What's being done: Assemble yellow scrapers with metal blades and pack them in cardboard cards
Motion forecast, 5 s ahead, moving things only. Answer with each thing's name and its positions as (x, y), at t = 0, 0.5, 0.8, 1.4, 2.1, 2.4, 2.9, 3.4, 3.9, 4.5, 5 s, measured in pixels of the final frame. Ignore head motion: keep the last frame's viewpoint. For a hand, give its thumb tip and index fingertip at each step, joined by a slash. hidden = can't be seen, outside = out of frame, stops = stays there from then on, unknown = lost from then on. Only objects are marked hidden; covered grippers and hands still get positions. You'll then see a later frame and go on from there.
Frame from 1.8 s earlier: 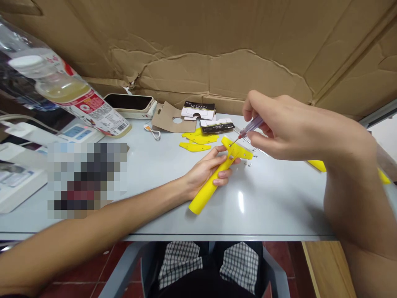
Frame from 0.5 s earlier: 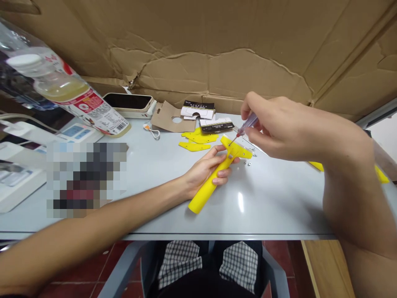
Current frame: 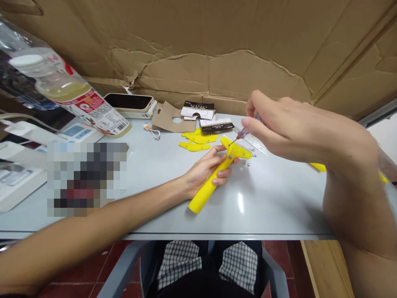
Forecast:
small screwdriver: (246, 130) (246, 128) (248, 127) (247, 128) (247, 126) (247, 129) (248, 128) (247, 128) (251, 130) (256, 148) (278, 160)
left hand: (228, 155)/(225, 150) (227, 156)/(226, 150) (228, 156)/(225, 150) (228, 155)/(226, 149) (228, 155)/(225, 150) (228, 155)/(224, 150) (228, 155)/(225, 150) (227, 155)/(223, 151) (229, 156)/(225, 150) (229, 155)/(225, 149) (227, 150)/(234, 162)
right hand: (245, 122)/(250, 126) (244, 129)/(249, 128) (248, 131)/(250, 126) (248, 135)/(248, 127) (248, 130)/(246, 129) (245, 126)/(252, 128) (247, 132)/(252, 127) (249, 134)/(248, 127) (245, 135)/(257, 134) (256, 150)/(255, 151) (280, 165)/(278, 162)

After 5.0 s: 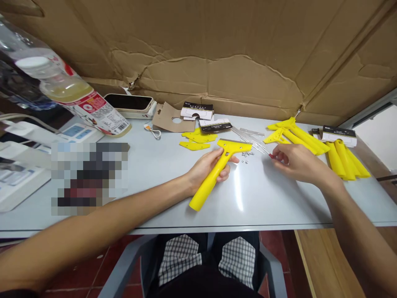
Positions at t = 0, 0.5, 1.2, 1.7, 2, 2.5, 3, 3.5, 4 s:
yellow scraper: (215, 172) (220, 163) (236, 162) (237, 164) (238, 161) (239, 159) (246, 150) (258, 139) (262, 137)
small screwdriver: (274, 157) (285, 165) stops
black and white cardboard card: (216, 127) (216, 127) (216, 127) (217, 128) (216, 127) (208, 124) (200, 120) (222, 141) (228, 152)
left hand: (226, 148)/(233, 159) (225, 144)/(222, 146) (221, 138)/(215, 132) (205, 136)/(209, 129) (202, 134)/(207, 131) (200, 127)/(201, 127) (201, 115)/(191, 114) (223, 151)/(226, 130) (232, 166)/(231, 142)
right hand: (275, 162)/(274, 160) (277, 152)/(282, 153) (224, 168)/(234, 158) (227, 168)/(237, 162) (230, 166)/(236, 159) (231, 164)/(236, 155) (237, 153)/(245, 147) (250, 135)/(259, 136) (251, 132)/(260, 136)

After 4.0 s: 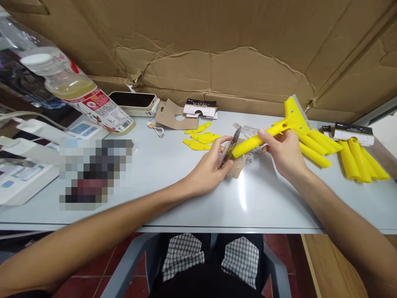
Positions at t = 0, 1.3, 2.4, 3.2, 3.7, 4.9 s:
yellow scraper: (268, 135) (260, 142) (219, 182) (222, 170) (227, 172) (231, 174)
black and white cardboard card: (231, 151) (238, 159) (231, 153) (224, 138) (225, 145) (230, 147)
left hand: (235, 165)/(235, 140) (245, 172)/(232, 146) (237, 153)/(228, 142) (220, 135)/(214, 132) (220, 144)/(217, 136) (224, 142)/(232, 140)
right hand: (256, 129)/(265, 134) (240, 146)/(251, 150) (252, 137)/(245, 143) (230, 178)/(228, 173) (221, 196)/(221, 184) (255, 136)/(242, 137)

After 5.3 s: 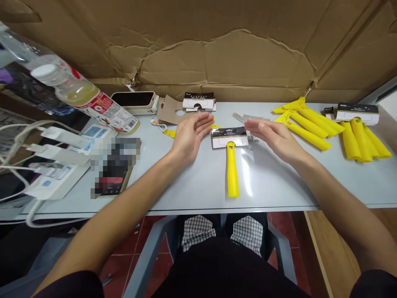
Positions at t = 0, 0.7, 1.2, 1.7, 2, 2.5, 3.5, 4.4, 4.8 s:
yellow scraper: (231, 163) (231, 163) (231, 163) (231, 163) (231, 163) (233, 168) (308, 195) (349, 136) (346, 135)
black and white cardboard card: (230, 137) (230, 137) (230, 137) (230, 137) (230, 137) (228, 137) (291, 179) (344, 112) (352, 110)
left hand: (200, 113)/(209, 113) (210, 173)/(211, 154) (212, 173)/(211, 152) (214, 173)/(211, 150) (214, 173)/(211, 150) (215, 173)/(211, 152) (215, 177)/(212, 151) (214, 176)/(207, 154) (214, 176)/(207, 154)
right hand: (258, 120)/(247, 124) (254, 173)/(256, 149) (250, 173)/(257, 148) (250, 172)/(255, 146) (251, 170)/(255, 153) (220, 154)/(226, 148) (304, 202)/(289, 189) (343, 121)/(340, 120) (333, 122)/(330, 122)

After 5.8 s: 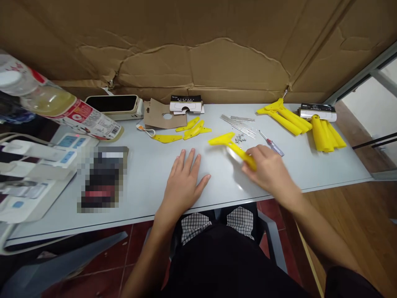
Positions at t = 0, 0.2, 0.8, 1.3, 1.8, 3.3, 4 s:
yellow scraper: (237, 151) (219, 155) (221, 160) (221, 160) (221, 160) (217, 157) (219, 165)
left hand: (209, 175)/(201, 156) (210, 175)/(202, 156) (198, 140)/(204, 140) (178, 132)/(190, 130) (199, 139)/(207, 136) (205, 136)/(201, 131) (212, 141)/(208, 137)
right hand: (246, 161)/(244, 159) (226, 167)/(221, 165) (253, 107)/(238, 112) (276, 146)/(261, 136) (261, 151)/(256, 139) (242, 126)/(239, 129) (243, 125)/(240, 128)

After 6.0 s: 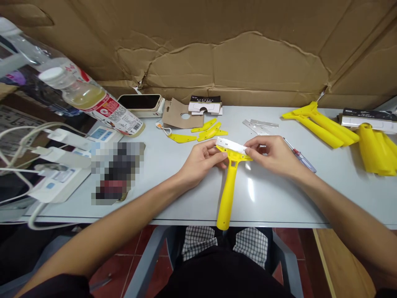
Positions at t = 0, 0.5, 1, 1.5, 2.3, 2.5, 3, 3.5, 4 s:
yellow scraper: (230, 184) (231, 189) (233, 190) (242, 190) (241, 188) (244, 183) stops
yellow plastic clamp plate: (182, 138) (182, 138) (182, 138) (182, 138) (182, 138) (183, 138) (184, 136) (201, 128) (197, 136)
left hand: (233, 155)/(231, 150) (229, 149)/(229, 154) (227, 148)/(228, 153) (226, 152)/(227, 158) (224, 149)/(223, 157) (208, 136)/(209, 137) (207, 139)/(206, 136) (201, 132)/(200, 123) (195, 116)/(201, 131)
right hand: (246, 151)/(244, 153) (244, 157)/(244, 158) (245, 155)/(241, 149) (248, 153)/(248, 144) (248, 152)/(248, 143) (251, 150)/(252, 140) stops

